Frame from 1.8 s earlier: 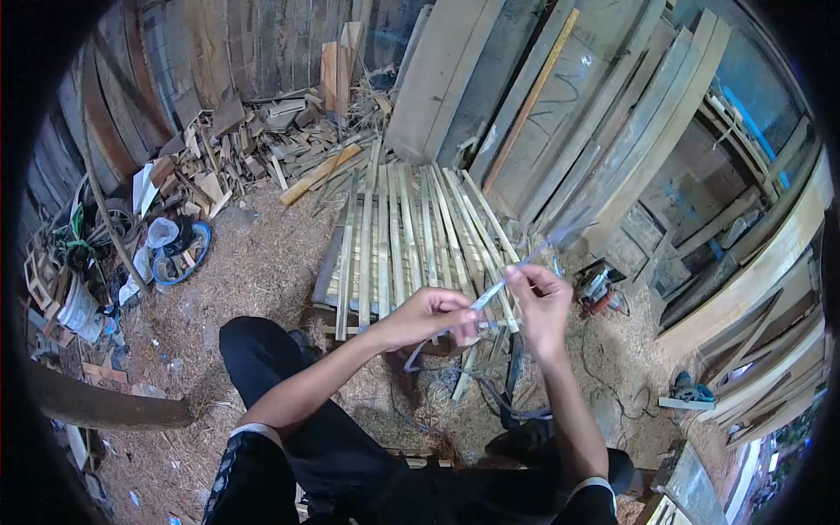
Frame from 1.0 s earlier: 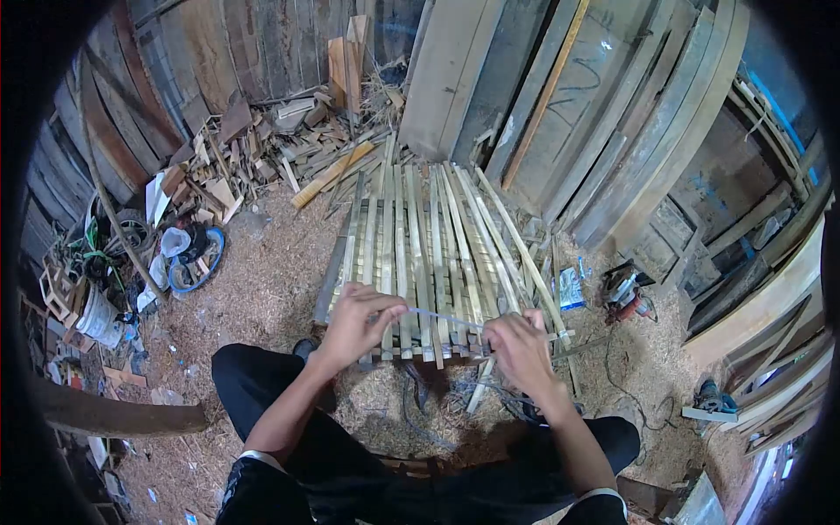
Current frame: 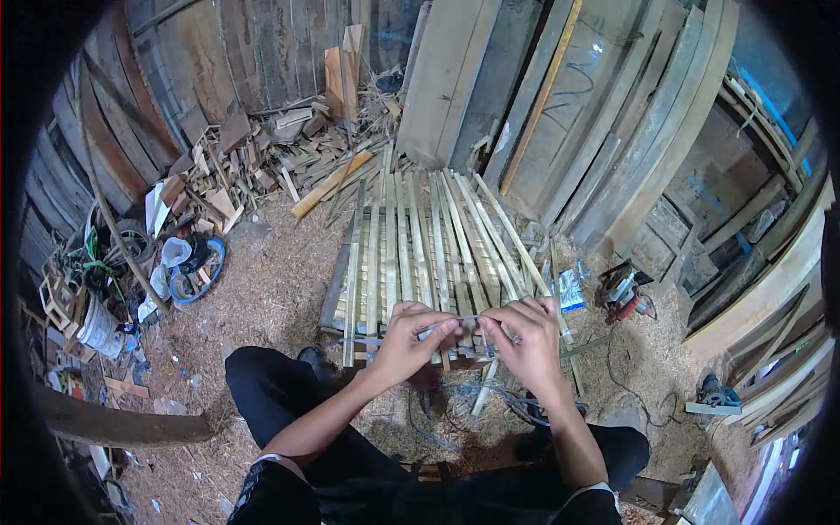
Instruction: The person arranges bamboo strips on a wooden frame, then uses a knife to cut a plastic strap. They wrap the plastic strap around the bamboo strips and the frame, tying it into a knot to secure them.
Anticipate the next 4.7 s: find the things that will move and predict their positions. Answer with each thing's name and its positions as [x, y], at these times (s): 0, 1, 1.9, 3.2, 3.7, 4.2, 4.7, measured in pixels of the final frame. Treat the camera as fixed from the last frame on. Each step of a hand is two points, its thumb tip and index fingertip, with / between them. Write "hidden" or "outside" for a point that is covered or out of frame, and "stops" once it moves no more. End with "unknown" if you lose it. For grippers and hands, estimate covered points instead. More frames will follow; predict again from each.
left hand: [454, 328]/[457, 321] [475, 323]/[475, 315] [465, 312]/[474, 312] [475, 322]/[479, 304] [471, 319]/[470, 312] [471, 319]/[460, 304] [470, 316]/[459, 304]

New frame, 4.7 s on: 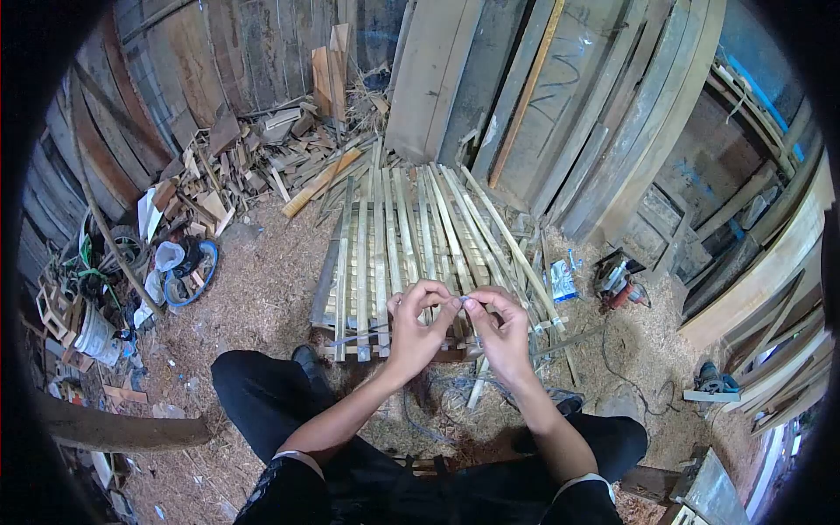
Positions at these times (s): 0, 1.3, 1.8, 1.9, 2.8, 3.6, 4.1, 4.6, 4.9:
translucent gray plastic strap: [461, 302] [459, 307] [454, 309] [454, 311] [451, 316] [421, 313] [445, 289] [439, 301] [430, 312]
left hand: [457, 305]/[446, 293] [453, 306]/[452, 298] [445, 300]/[443, 295] [442, 299]/[440, 295] [442, 318]/[439, 318] [418, 319]/[423, 307] [404, 304]/[408, 300] [418, 304]/[422, 291] [426, 317]/[432, 307]
right hand: [467, 305]/[466, 298] [463, 309]/[463, 304] [461, 311]/[461, 301] [462, 312]/[461, 303] [523, 272]/[525, 256] [457, 308]/[457, 275] [496, 286]/[495, 275] [444, 310]/[443, 308] [431, 318]/[422, 328]

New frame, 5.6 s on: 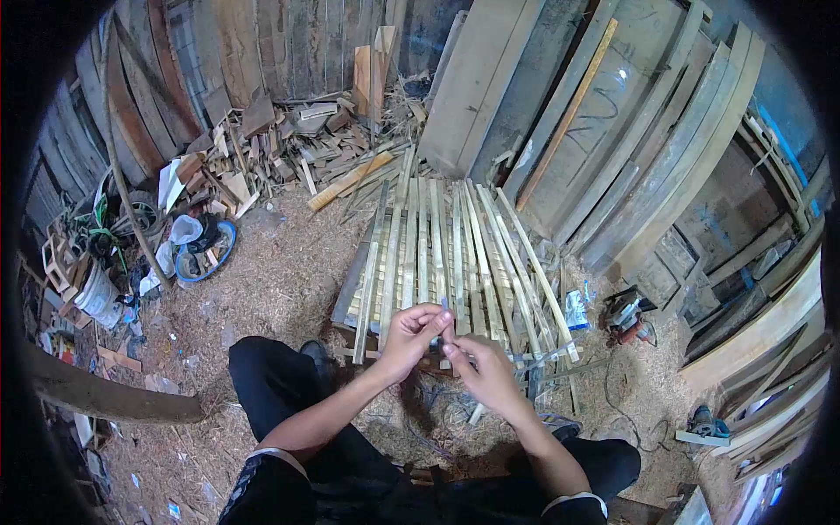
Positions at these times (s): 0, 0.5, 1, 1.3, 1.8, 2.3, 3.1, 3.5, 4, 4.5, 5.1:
translucent gray plastic strap: [446, 329] [468, 336] [464, 340] [464, 347] [465, 350] [464, 347] [460, 347] [459, 326] [462, 325] [454, 339] [459, 328]
left hand: [447, 316]/[455, 319] [459, 342]/[460, 332] [454, 338]/[455, 328] [455, 335]/[458, 328] [459, 338]/[461, 329] [454, 334]/[458, 327] [462, 329]/[462, 323] [456, 330]/[457, 323] [455, 331]/[460, 321] [451, 327]/[459, 325] [456, 333]/[456, 327]
right hand: [447, 349]/[450, 344] [469, 333]/[468, 326] [476, 335]/[476, 320] [476, 336]/[478, 330] [475, 330]/[481, 333] [471, 336]/[476, 328] [483, 322]/[478, 317] [466, 333]/[466, 324] [469, 336]/[470, 327] [463, 333]/[467, 323] [463, 332]/[466, 322]

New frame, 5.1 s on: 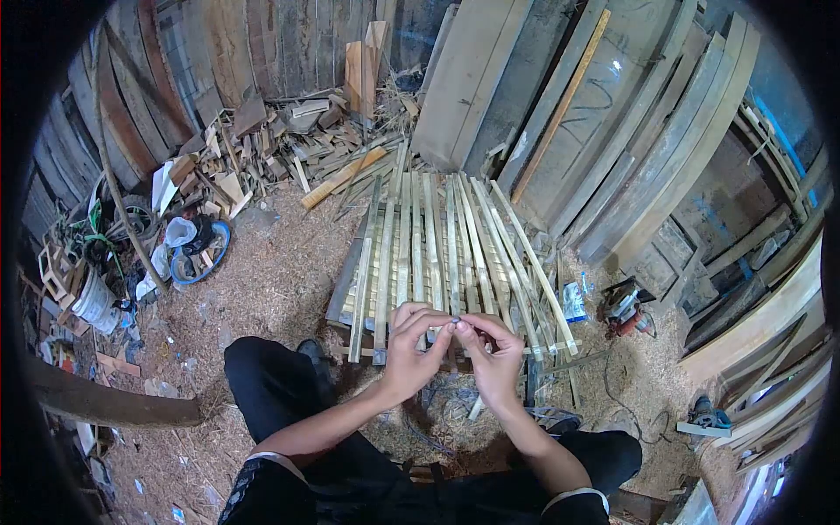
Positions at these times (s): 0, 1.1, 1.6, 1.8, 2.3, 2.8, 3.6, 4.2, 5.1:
translucent gray plastic strap: [454, 324] [456, 332] [458, 334] [459, 338] [456, 334] [453, 334] [453, 334] [452, 336] [421, 327]
left hand: [451, 329]/[451, 323] [447, 328]/[448, 324] [448, 332]/[452, 320] [446, 332]/[456, 318] [445, 333]/[451, 320] [445, 332]/[448, 321] [451, 334]/[449, 324] [443, 328]/[441, 319] [365, 311]/[360, 298]
right hand: [459, 327]/[461, 317] [457, 327]/[452, 321] [460, 324]/[453, 324] [463, 319]/[454, 319] [462, 322]/[455, 322] [460, 326]/[460, 324] [458, 328]/[456, 320] [460, 330]/[460, 321] [434, 331]/[435, 329]

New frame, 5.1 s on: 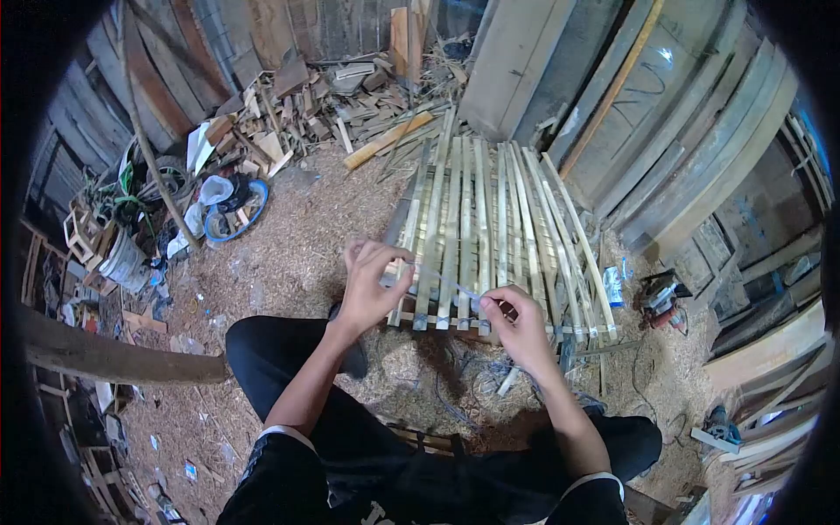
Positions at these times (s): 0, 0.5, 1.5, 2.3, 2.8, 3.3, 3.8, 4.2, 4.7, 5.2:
translucent gray plastic strap: [470, 294] [414, 300] [411, 306] [401, 297] [384, 291] [394, 292] [393, 287] [393, 297] [384, 302] [387, 307]
left hand: [413, 273]/[409, 259] [411, 289]/[416, 289] [402, 294]/[407, 293] [390, 276]/[397, 272] [371, 276]/[381, 275] [389, 295]/[397, 291] [384, 291]/[391, 286] [386, 292]/[391, 286] [367, 279]/[372, 280] [379, 292]/[384, 292]
right hand: [483, 300]/[484, 298] [416, 303]/[415, 298] [418, 311]/[412, 305] [408, 297]/[405, 290] [385, 316]/[379, 310] [396, 306]/[397, 302] [396, 299]/[398, 294] [397, 313]/[399, 313] [394, 332]/[401, 329] [387, 329]/[393, 324]

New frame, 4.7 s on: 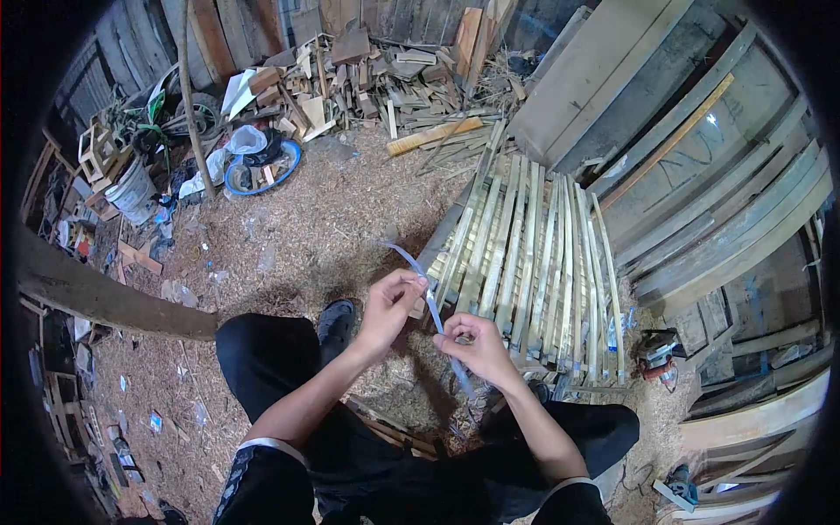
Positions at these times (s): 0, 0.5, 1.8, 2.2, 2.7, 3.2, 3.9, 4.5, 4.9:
left hand: [423, 282]/[426, 283] [431, 297]/[432, 297] [409, 321]/[418, 305] [416, 319]/[416, 307] [421, 326]/[425, 319] [416, 325]/[426, 324] [410, 313]/[423, 314] [422, 308]/[421, 301] [420, 299]/[410, 282]
right hand: [436, 340]/[443, 339] [435, 337]/[438, 333] [441, 337]/[442, 331] [442, 344]/[443, 335] [435, 348]/[437, 333] [430, 347]/[437, 331] [434, 343]/[440, 340] [450, 336]/[461, 341] [452, 340]/[462, 341]

